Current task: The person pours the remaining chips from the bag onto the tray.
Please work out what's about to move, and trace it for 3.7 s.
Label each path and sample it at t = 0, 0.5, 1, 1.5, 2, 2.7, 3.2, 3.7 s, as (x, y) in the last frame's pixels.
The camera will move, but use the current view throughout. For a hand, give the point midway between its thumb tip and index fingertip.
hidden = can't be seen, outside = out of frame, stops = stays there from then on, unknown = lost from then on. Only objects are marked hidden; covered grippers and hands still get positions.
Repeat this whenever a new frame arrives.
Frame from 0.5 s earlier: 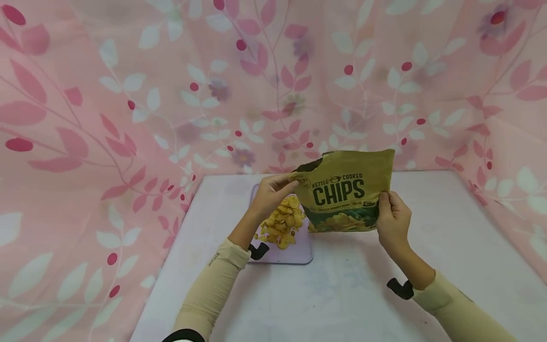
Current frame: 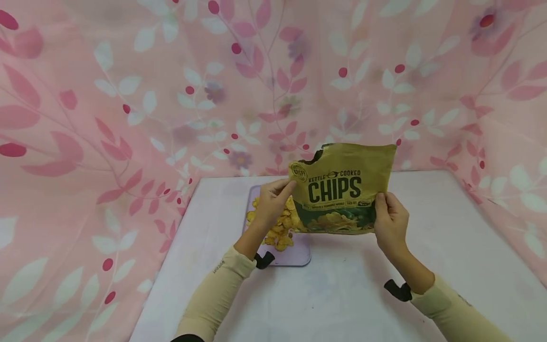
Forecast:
yellow and green chips bag: (340, 191) (336, 198) (328, 198) (341, 194) (352, 205) (351, 221) stops
left hand: (296, 183) (292, 182) (288, 182) (304, 198) (322, 232) (328, 238) (332, 236) (333, 233)
right hand: (375, 195) (371, 198) (356, 216) (372, 211) (383, 215) (368, 230) (368, 229) (365, 240)

